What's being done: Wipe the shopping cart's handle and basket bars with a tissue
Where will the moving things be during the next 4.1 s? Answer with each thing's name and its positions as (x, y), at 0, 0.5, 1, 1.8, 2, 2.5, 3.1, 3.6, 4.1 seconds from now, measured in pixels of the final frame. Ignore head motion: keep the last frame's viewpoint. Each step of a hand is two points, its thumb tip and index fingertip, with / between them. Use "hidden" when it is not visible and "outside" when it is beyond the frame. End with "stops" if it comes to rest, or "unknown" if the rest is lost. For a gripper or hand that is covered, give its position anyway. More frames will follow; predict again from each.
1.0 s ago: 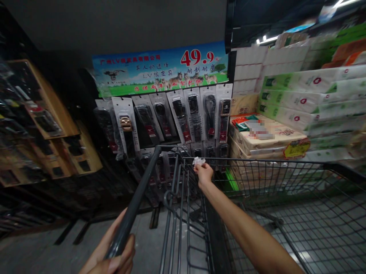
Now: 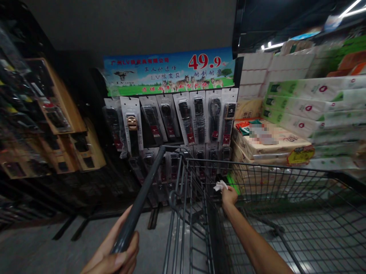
crumpled white tissue: (220, 186) (214, 171) (212, 155) (213, 168) (215, 176) (212, 169) (214, 169) (216, 170) (208, 166)
right hand: (223, 189)/(224, 188) (213, 170)/(218, 172) (216, 158)/(216, 156) (219, 173)/(213, 172) (222, 180)/(217, 182) (219, 171)/(212, 167) (218, 171)/(214, 170) (222, 173)/(220, 175) (213, 171)/(208, 168)

